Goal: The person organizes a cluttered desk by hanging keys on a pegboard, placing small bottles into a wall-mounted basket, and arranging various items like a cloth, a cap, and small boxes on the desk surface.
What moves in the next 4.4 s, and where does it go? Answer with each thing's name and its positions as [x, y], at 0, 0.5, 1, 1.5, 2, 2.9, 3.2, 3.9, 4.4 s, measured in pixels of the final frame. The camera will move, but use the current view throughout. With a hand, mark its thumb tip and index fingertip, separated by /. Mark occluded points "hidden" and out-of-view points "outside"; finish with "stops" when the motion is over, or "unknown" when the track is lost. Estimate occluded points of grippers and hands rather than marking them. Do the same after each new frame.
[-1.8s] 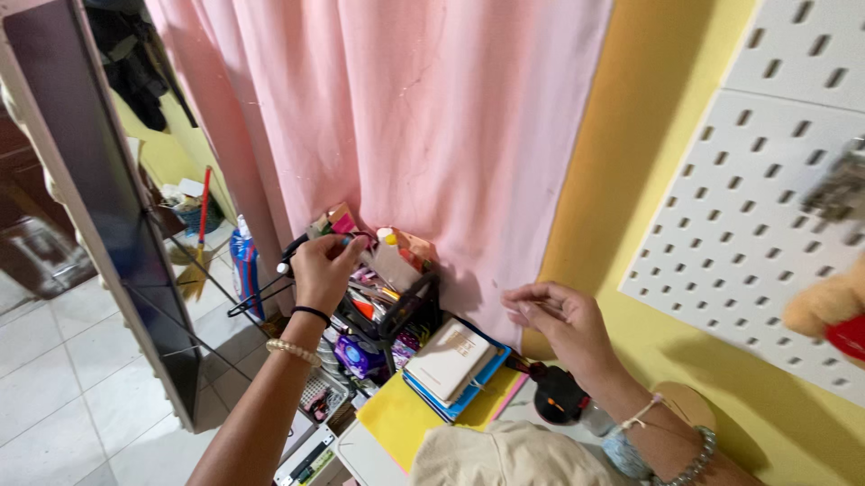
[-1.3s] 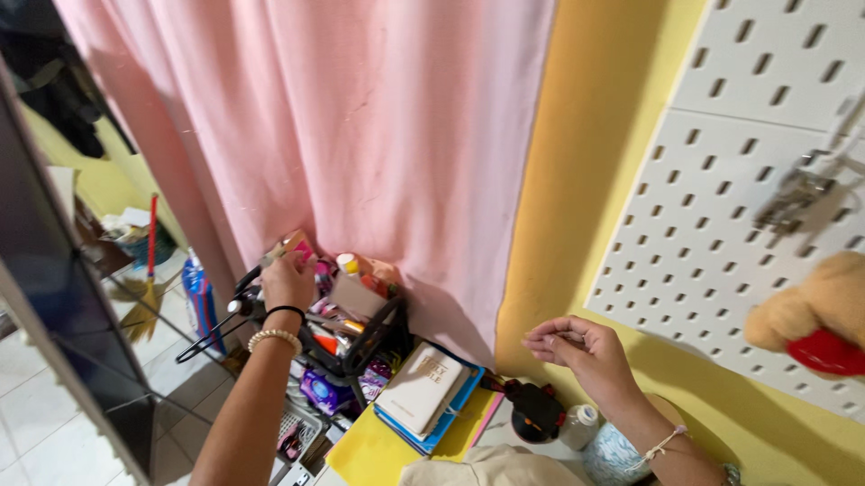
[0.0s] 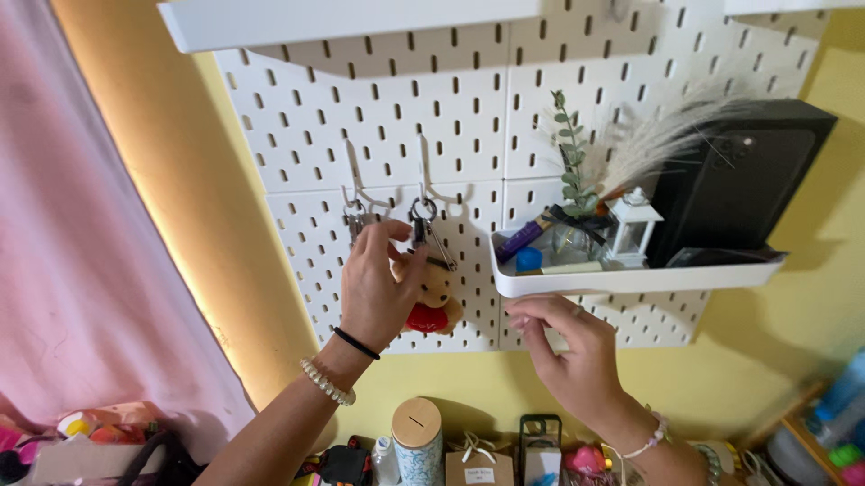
black key ring with clip and strap: [424, 229] [426, 223] [349, 196] [346, 229] [343, 225] [334, 230] stops
left hand: [425, 250]/[405, 232] [409, 201]/[404, 209] [323, 171]/[327, 183] [318, 196]/[324, 204] [332, 228]/[313, 253] [466, 378]/[498, 327] [421, 274]/[432, 276] [572, 263]/[570, 256] [591, 207]/[527, 176]
right hand: [526, 319]/[513, 306] [448, 215]/[437, 203] [439, 222]/[431, 195] [414, 247]/[437, 203] [394, 249]/[400, 254] [434, 300]/[373, 277] [487, 305]/[410, 292] [772, 235]/[827, 206] [747, 213]/[735, 187]

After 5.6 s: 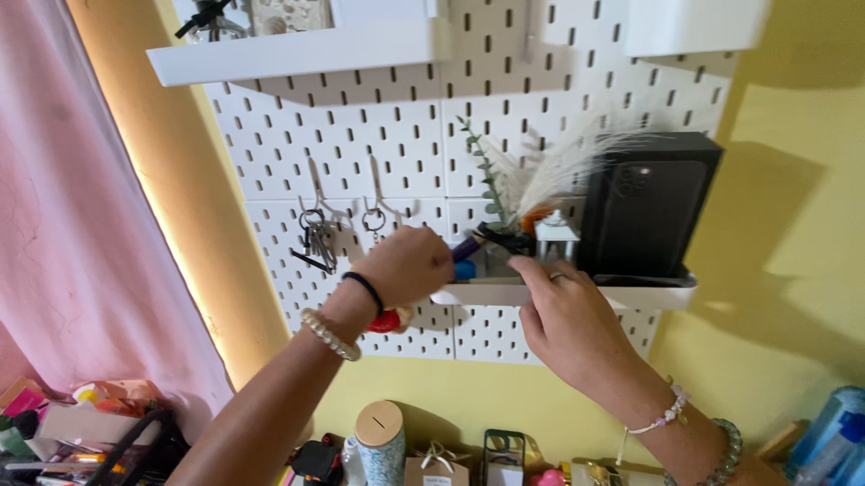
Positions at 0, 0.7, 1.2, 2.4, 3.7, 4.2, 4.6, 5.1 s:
small cream bottle with gold cap: hidden [483, 280] [425, 233] [439, 239] [426, 238] [421, 232] [408, 227] [392, 226]
small purple bottle with gold cap: [466, 248] [466, 248] [466, 248] [466, 248] hidden [449, 256] [450, 230] [434, 201]
left hand: [448, 264]/[447, 270] [457, 289]/[453, 283] [406, 221]/[411, 211] [424, 206]/[445, 223] [418, 185]/[435, 200] [416, 195]/[418, 192] [398, 191]/[401, 186] [373, 186]/[382, 186]
right hand: [527, 301]/[514, 262] [510, 292]/[511, 274] [467, 250]/[463, 231] [456, 230]/[441, 254] [452, 245]/[451, 245] [483, 246]/[479, 241] [478, 217]/[465, 216] [448, 209]/[437, 189]

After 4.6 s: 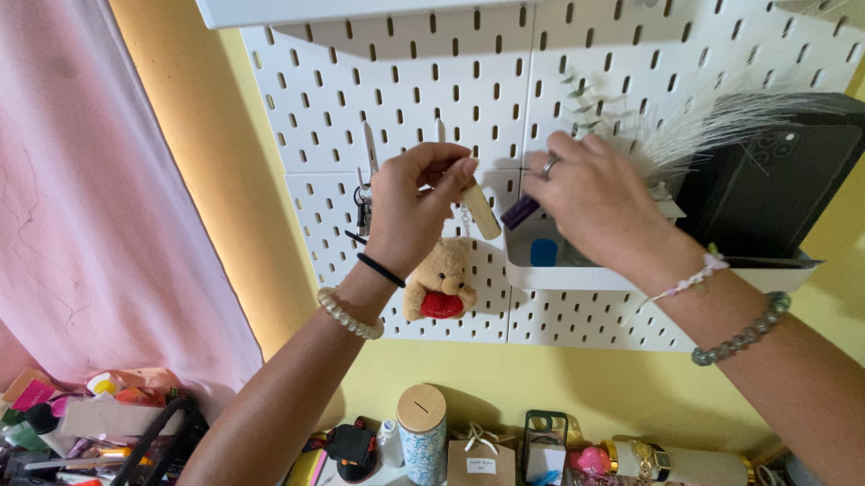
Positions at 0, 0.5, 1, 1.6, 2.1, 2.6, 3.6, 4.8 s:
small cream bottle with gold cap: [478, 207] [458, 205] [459, 207] [479, 188] [511, 211] [511, 219] stops
small purple bottle with gold cap: [522, 209] [515, 176] [518, 174] [539, 181] [533, 205] [531, 219] stops
left hand: [471, 165]/[469, 158] [441, 159]/[443, 159] [440, 160]/[443, 160] [474, 156]/[467, 139] [513, 183]/[513, 166] [519, 193]/[518, 171] [524, 196]/[518, 161] [520, 196]/[516, 163]
right hand: [554, 194]/[538, 192] [529, 185]/[518, 162] [512, 198]/[511, 166] [562, 176]/[533, 158] [545, 195]/[543, 182] [541, 205]/[557, 189] [550, 199]/[552, 178] [547, 194]/[556, 183]

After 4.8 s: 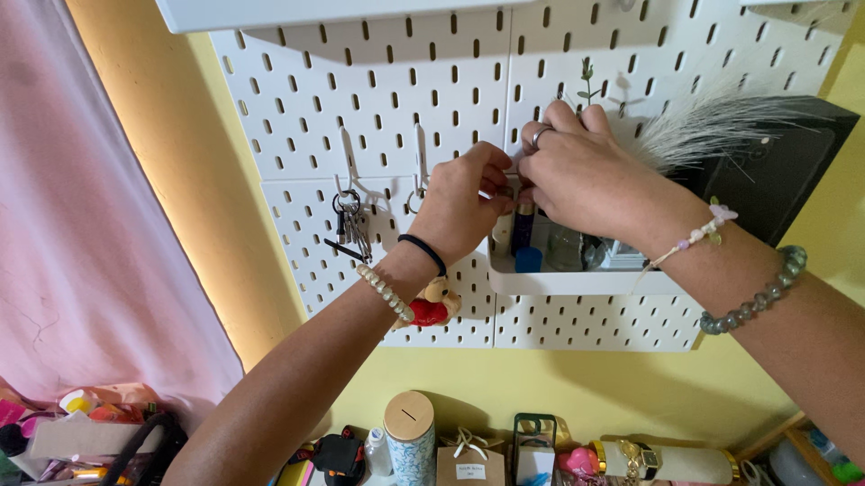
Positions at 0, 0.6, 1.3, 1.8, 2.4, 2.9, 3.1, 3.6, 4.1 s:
left hand: [510, 201]/[505, 167] [510, 204]/[501, 169] [517, 295]/[519, 283] [517, 298]/[510, 284] [514, 295]/[506, 288] [517, 294]/[509, 278] [518, 290]/[509, 276] [517, 246]/[526, 245] [524, 265]/[532, 253]
right hand: [537, 198]/[546, 188] [524, 194]/[522, 160] [571, 302]/[551, 272] [569, 297]/[548, 268] [563, 295]/[550, 280] [560, 296]/[549, 274] [565, 295]/[546, 261] [569, 295]/[550, 264] [581, 294]/[566, 269]

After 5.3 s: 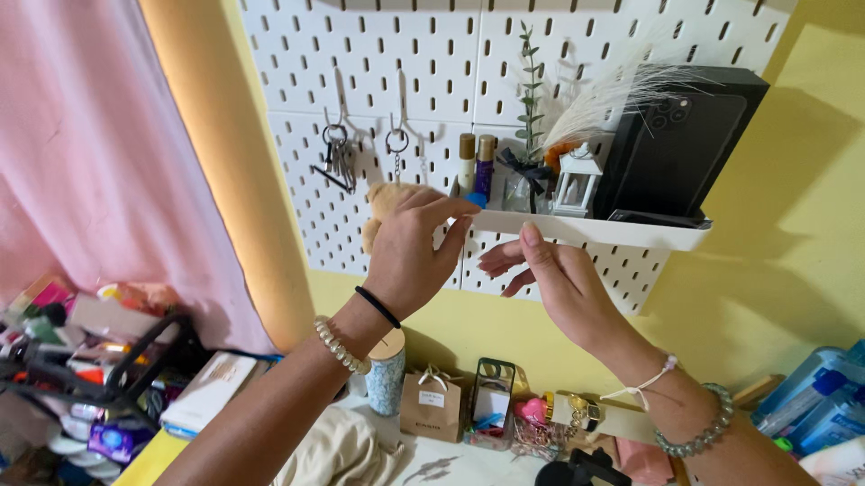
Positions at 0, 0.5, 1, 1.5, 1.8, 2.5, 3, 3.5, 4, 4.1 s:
crumpled beige cloth: [338, 452] [338, 452] [338, 452] [338, 452] [338, 452] [326, 467] outside [348, 460] [350, 448] [350, 446]
left hand: [465, 221]/[473, 210] [422, 263]/[427, 253] [289, 303]/[297, 295] [220, 370]/[228, 362] [256, 407]/[263, 397] outside outside outside outside outside
right hand: [531, 231]/[489, 266] [495, 271]/[463, 308] [366, 322]/[366, 349] [323, 395]/[329, 407] [375, 427]/[382, 445] outside outside outside outside outside

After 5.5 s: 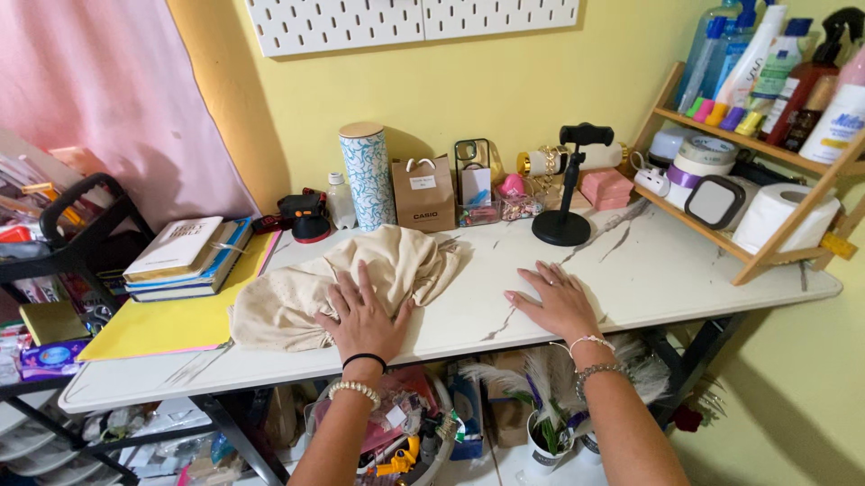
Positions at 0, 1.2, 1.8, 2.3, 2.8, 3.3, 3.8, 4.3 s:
crumpled beige cloth: [347, 285] [388, 280] [475, 287] [373, 283] [486, 282] [446, 289] [366, 279] [361, 275]
left hand: [411, 301]/[356, 262] [424, 306]/[386, 282] [548, 292]/[515, 256] [420, 276]/[387, 250] [555, 283]/[522, 254] [500, 301]/[465, 266] [429, 278]/[401, 252] [422, 269]/[408, 242]
right hand: [507, 297]/[521, 270] [498, 293]/[519, 266] [552, 252]/[552, 245] [546, 257]/[554, 256] [547, 252]/[547, 244] [560, 246]/[555, 261] [554, 262]/[552, 262] [562, 281]/[565, 271]

